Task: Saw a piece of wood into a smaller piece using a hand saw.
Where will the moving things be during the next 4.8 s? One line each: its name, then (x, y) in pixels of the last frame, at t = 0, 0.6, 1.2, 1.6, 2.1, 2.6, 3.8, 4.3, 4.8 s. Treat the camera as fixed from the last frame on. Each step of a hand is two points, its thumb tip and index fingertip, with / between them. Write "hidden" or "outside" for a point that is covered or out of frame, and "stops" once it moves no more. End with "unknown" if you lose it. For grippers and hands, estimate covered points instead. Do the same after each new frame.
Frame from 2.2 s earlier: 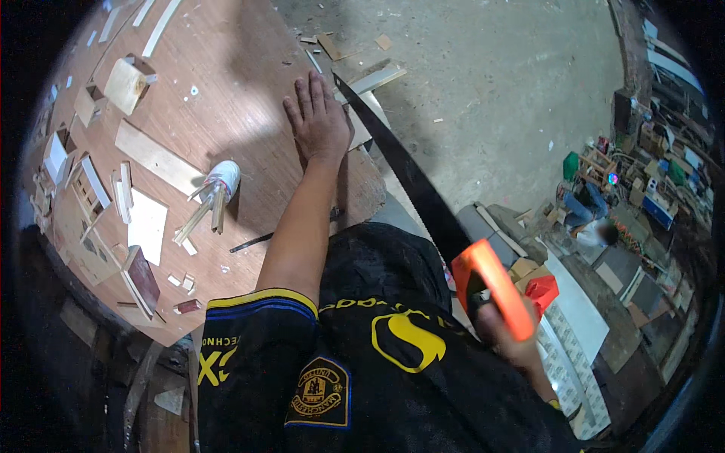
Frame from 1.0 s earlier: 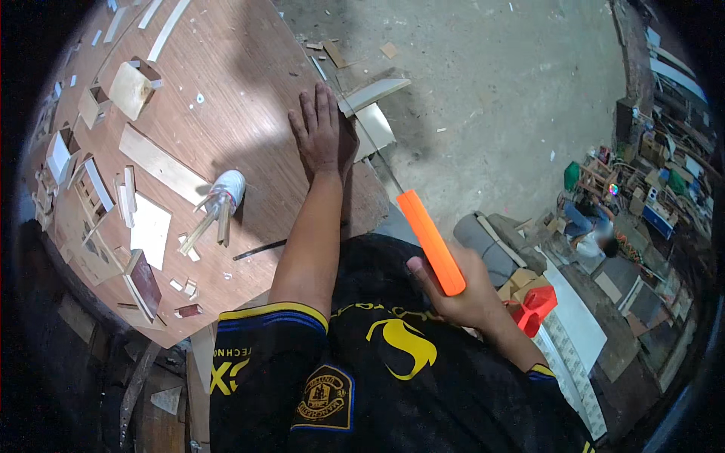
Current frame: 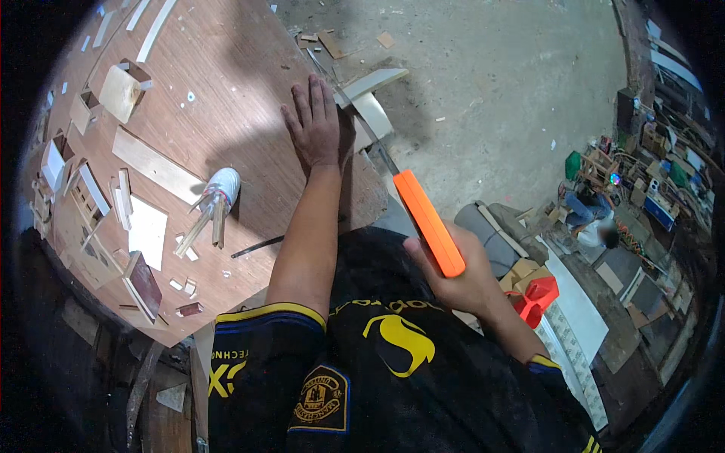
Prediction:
hand saw with orange handle: (402, 181) (404, 187) (413, 210) (396, 184) (400, 176) (396, 180) (403, 184) (379, 132) (370, 100)
small square wooden board: (359, 130) (355, 130) (350, 119) (352, 111) (357, 115) (353, 115) (354, 117) (340, 101) (341, 93)
left hand: (322, 108)/(318, 82) (321, 106)/(315, 85) (317, 99)/(309, 74) (323, 93)/(311, 72) (328, 101)/(316, 79) (325, 101)/(311, 78) (330, 104)/(313, 80) (319, 85)/(299, 66) (322, 81)/(304, 57)
right hand: (408, 250)/(418, 234) (412, 254)/(419, 231) (421, 290)/(431, 258) (409, 244)/(418, 234) (406, 240)/(415, 221) (406, 243)/(414, 228) (414, 247)/(420, 233) (387, 179)/(397, 176) (379, 126)/(390, 126)

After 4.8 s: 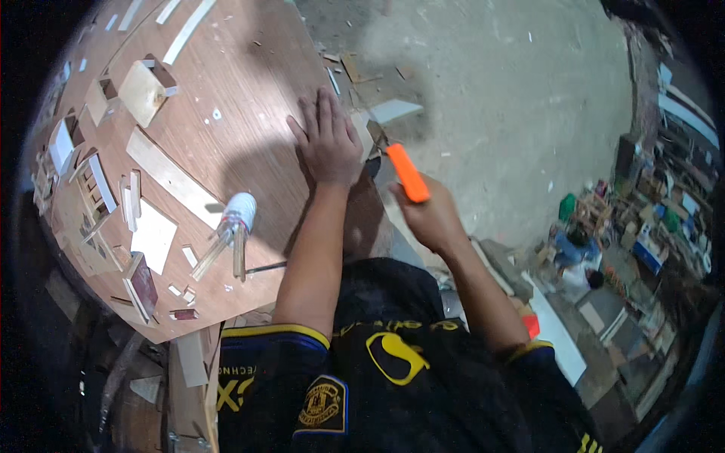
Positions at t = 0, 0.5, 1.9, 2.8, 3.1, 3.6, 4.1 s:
hand saw with orange handle: (393, 153) (495, 164) (306, 173) (297, 157) (294, 158) (299, 155) (293, 169)
small square wooden board: (362, 134) (344, 137) (140, 126) (166, 77) (163, 78) (166, 75) (101, 181)
left hand: (346, 118)/(331, 91) (331, 117)/(315, 95) (122, 133)/(128, 137) (144, 86)/(145, 91) (141, 87)/(144, 92) (144, 85)/(146, 91) (86, 202)/(90, 194)
right hand: (399, 181)/(408, 181) (489, 204)/(487, 218) (370, 240)/(368, 230) (359, 247)/(358, 237) (359, 248)/(358, 237) (358, 246)/(358, 235) (364, 248)/(357, 235)

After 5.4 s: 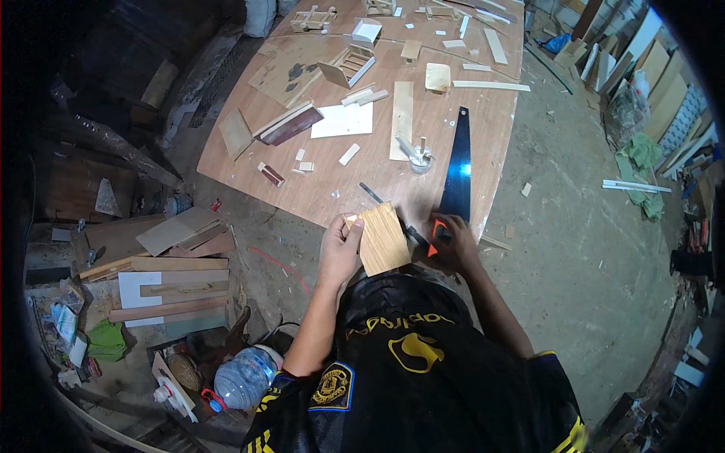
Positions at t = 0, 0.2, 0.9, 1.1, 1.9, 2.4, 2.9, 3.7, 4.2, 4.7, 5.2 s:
hand saw with orange handle: (458, 181) (459, 185) (464, 162) stops
small square wooden board: (381, 239) (369, 234) (346, 217) (346, 212) (419, 242) (457, 261) (458, 260) (461, 260) (460, 258) (458, 258) (453, 257)
thin dark metal file: (397, 216) (397, 216) (416, 229) (428, 225) (504, 293) (501, 338) (499, 286) (483, 266) hidden hidden hidden
left hand: (360, 221)/(363, 222) (346, 215)/(352, 219) (331, 197)/(335, 205) (332, 191)/(339, 197) (421, 226)/(417, 224) (452, 257)/(456, 235) (460, 256)/(468, 234) (464, 252)/(474, 232) stops
right hand: (432, 239)/(433, 223) (445, 264)/(445, 245) (415, 241)/(411, 234) (410, 245)/(408, 240) (491, 307)/(493, 304) (481, 349)/(480, 343) (478, 318)/(489, 300) (481, 274)/(488, 257) (480, 261)/(483, 257) (477, 259)/(478, 261) (477, 249)/(476, 255)

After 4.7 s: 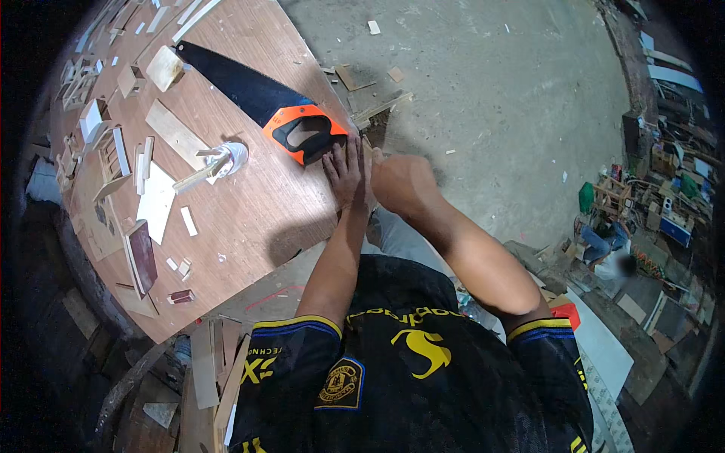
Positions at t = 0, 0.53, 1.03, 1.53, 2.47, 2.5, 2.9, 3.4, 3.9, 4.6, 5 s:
right hand: (381, 175)/(385, 171) (371, 162)/(378, 164) (370, 159)/(375, 159) (392, 170)/(387, 154) (381, 170)/(378, 153) (382, 171)/(378, 153) (378, 182)/(374, 159) (378, 163)/(379, 157) (374, 158)/(377, 151) (373, 162)/(378, 161) (379, 160)/(376, 149)

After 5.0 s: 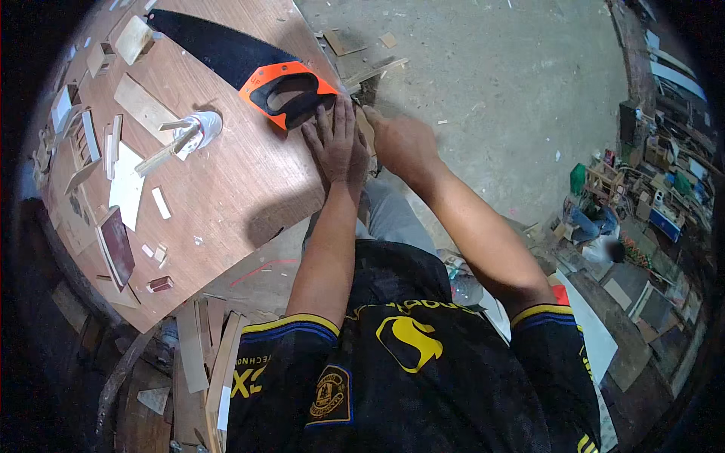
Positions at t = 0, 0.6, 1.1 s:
right hand: (373, 127)/(369, 115) (375, 129)/(377, 128) (373, 124)/(377, 123)

